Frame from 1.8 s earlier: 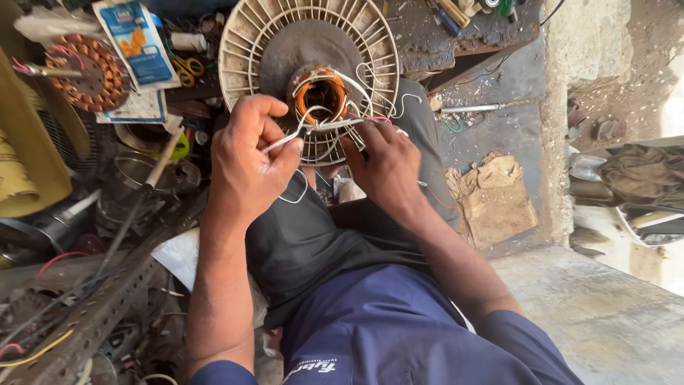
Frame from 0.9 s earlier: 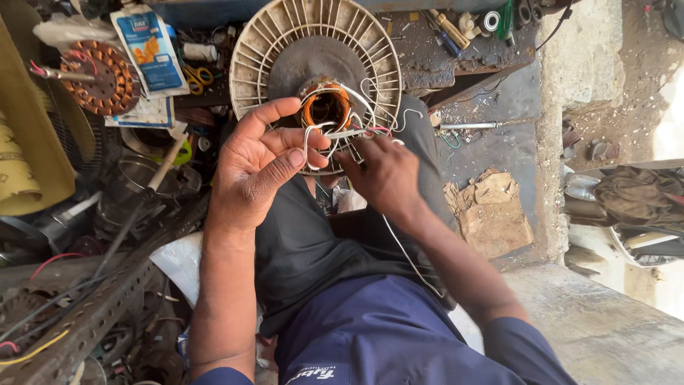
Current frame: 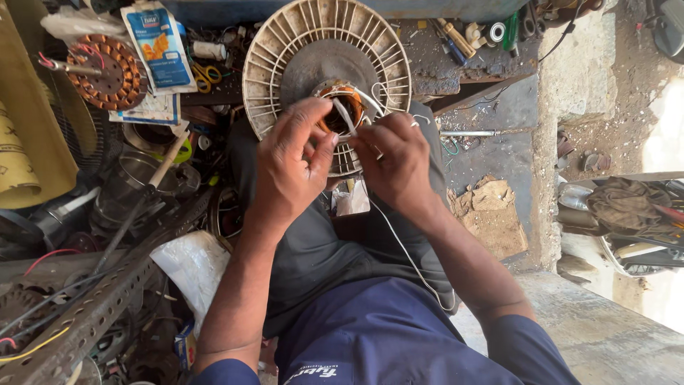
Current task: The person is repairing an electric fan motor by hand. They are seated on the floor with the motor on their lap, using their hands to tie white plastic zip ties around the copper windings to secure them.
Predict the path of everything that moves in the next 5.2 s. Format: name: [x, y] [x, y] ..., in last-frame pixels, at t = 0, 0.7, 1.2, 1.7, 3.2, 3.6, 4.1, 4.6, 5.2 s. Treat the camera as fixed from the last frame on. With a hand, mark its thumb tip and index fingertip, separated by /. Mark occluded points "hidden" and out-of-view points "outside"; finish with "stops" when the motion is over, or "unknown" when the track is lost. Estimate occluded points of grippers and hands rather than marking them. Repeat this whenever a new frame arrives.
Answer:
white tying cord: [398, 240] [396, 238] [397, 240] [393, 238] [383, 231] [387, 235] [387, 229] [390, 227] [392, 231]
left hand: [334, 140]/[328, 113] [345, 139]/[345, 130] [347, 141]/[350, 124] [342, 139]/[349, 125] [349, 129]/[342, 119] [354, 130]/[346, 120] [352, 135]/[348, 124] [373, 114]/[370, 113] [380, 132]/[375, 118]
right hand: [353, 139]/[359, 131] [358, 146]/[360, 143] [351, 108]/[356, 116] [356, 157]/[367, 146] [390, 150]/[381, 162] [370, 143]/[363, 138] [362, 136]/[358, 142] [362, 134]/[361, 143] [362, 140]/[363, 145]

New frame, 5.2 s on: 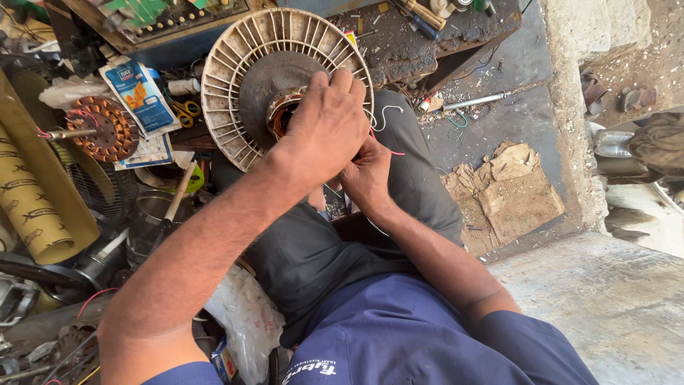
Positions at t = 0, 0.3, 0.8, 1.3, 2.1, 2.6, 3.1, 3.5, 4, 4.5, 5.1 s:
copper-wound motor stator: [289, 113] [288, 114] [287, 115] [293, 117] [303, 120] [309, 124] [305, 122] [307, 125] [313, 124] [294, 113] [293, 118]
white tying cord: [376, 227] [344, 156] [368, 223] [387, 239] stops
left hand: [343, 132]/[336, 119] [342, 117]/[331, 121] [357, 122]/[343, 120] [320, 107]/[324, 115] [298, 98]/[296, 84] [313, 112]/[310, 110] [312, 111]/[312, 91] [317, 103]/[316, 100] [306, 103]/[310, 94] [333, 135]/[326, 126] [357, 201]/[357, 193]
right hand: [328, 144]/[332, 148] [335, 162]/[331, 155] [368, 188]/[360, 192] [344, 131]/[347, 122] [328, 107]/[336, 104] [333, 105]/[340, 103] [319, 121]/[324, 105] [323, 114]/[326, 109] [320, 114]/[324, 111] [317, 107]/[326, 107] [316, 108]/[323, 107]

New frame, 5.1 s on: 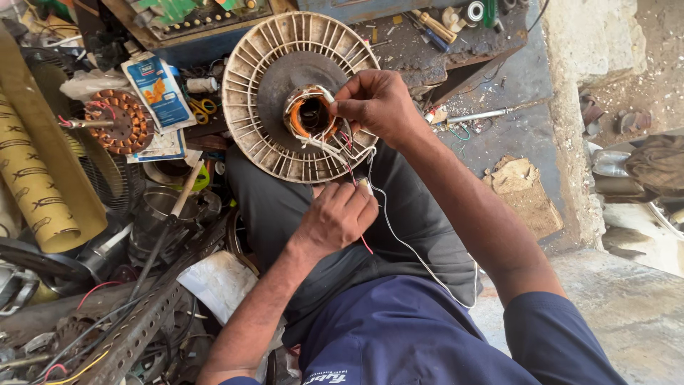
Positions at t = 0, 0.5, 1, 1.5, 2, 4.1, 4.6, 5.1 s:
copper-wound motor stator: [311, 114] [307, 113] [311, 114] [313, 112] [310, 118] hidden [295, 111] [299, 103]
white tying cord: [395, 237] [391, 237] [391, 242] [390, 240] [381, 243] [266, 192] [269, 194] [266, 186]
left hand: [368, 199]/[367, 191] [310, 147]/[309, 133] [343, 150]/[349, 153] [334, 175]/[334, 175] [312, 184]/[319, 183] [336, 227]/[333, 224] [341, 239]/[340, 241] [266, 210]/[261, 202]
right hand: [334, 106]/[340, 106] [332, 105]/[338, 103] [332, 105]/[338, 102] [332, 104]/[338, 100] [331, 142]/[320, 126] [319, 118]/[317, 121] [311, 147]/[307, 116] [365, 184]/[364, 191]

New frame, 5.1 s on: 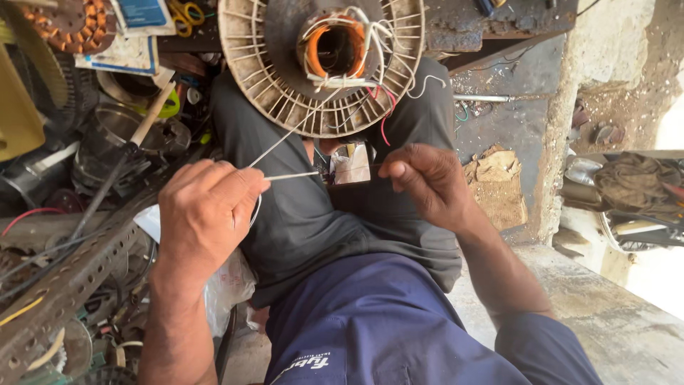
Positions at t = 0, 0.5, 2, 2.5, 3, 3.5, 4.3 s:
copper-wound motor stator: [336, 49] [336, 49] [329, 54] [329, 57] [328, 53] [337, 57] [341, 63]
white tying cord: [273, 148] [265, 150] [224, 157] [226, 159] [231, 154] [237, 145] [240, 144]
left hand: [267, 177]/[265, 168] [343, 152]/[352, 132] [318, 90]/[304, 65] [318, 88]/[304, 64] [316, 93]/[309, 73] [312, 83]/[304, 64] [324, 84]/[317, 72]
right hand: [390, 168]/[383, 174] [370, 136]/[365, 137] [368, 101]/[377, 94] [368, 101]/[378, 95] [368, 99]/[377, 92] [377, 103]/[389, 98] [374, 98]/[386, 97]

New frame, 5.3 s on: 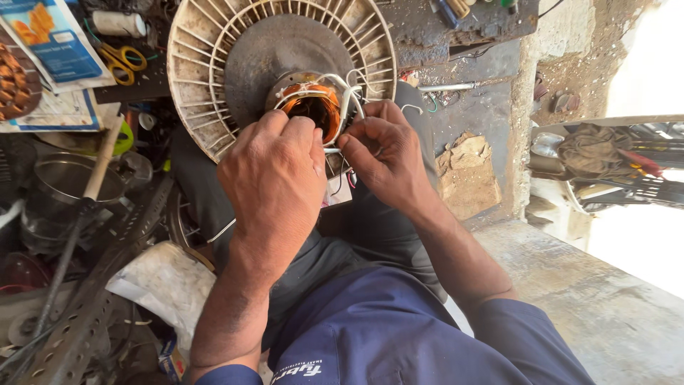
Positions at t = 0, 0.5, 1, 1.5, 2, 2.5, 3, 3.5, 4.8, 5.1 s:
white tying cord: [222, 231] [225, 245] [365, 129] [386, 163] [432, 155] [405, 165] [373, 154] [363, 152] [371, 138] [385, 136]
left hand: [321, 130]/[305, 146] [330, 132]/[315, 134] [305, 170]/[302, 126] [287, 198]/[283, 153] [309, 206]/[309, 150] [341, 173]/[348, 141] [330, 172]/[331, 157] [327, 166]/[331, 152] [339, 155]/[339, 155] [338, 155]/[337, 155]
right hand: [345, 142]/[347, 137] [351, 137]/[354, 135] [506, 134]/[509, 132] [485, 171]/[495, 152] [528, 174]/[531, 167] [385, 182]/[397, 163] [353, 163]/[354, 160] [361, 169]/[350, 162] [386, 148]/[391, 127] [468, 143]/[469, 131]

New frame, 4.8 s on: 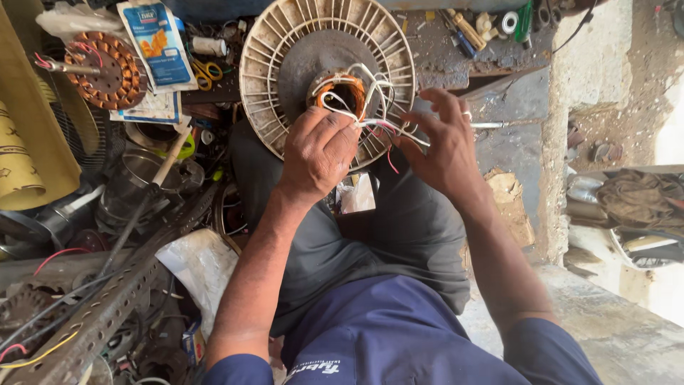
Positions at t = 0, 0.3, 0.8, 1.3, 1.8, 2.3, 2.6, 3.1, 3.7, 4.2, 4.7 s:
copper-wound motor stator: [338, 97] [333, 98] [334, 98] [332, 98] [332, 108] [337, 103] [339, 96] [334, 87] [332, 84] [339, 87] [343, 84]
white tying cord: [385, 124] [395, 121] [402, 141] [397, 123] [392, 122] [386, 121] [385, 118] [395, 120] [381, 135] [390, 141] [388, 147]
left hand: [357, 132]/[356, 130] [356, 132]/[355, 130] [358, 131]/[349, 110] [358, 132]/[344, 131] [352, 144]/[342, 123] [341, 136]/[346, 122] [341, 134]/[343, 128] [346, 130]/[339, 109] [358, 133]/[342, 99] [354, 128]/[341, 107] [348, 132]/[356, 97]
right hand: [399, 139]/[403, 120] [469, 132]/[470, 122] [425, 159]/[434, 142] [430, 126]/[432, 123] [426, 120]/[428, 115] [416, 120]/[414, 117] [416, 119]/[414, 117] [426, 131]/[422, 127] [418, 155]/[407, 154] [429, 160]/[417, 162] [419, 173]/[412, 166]

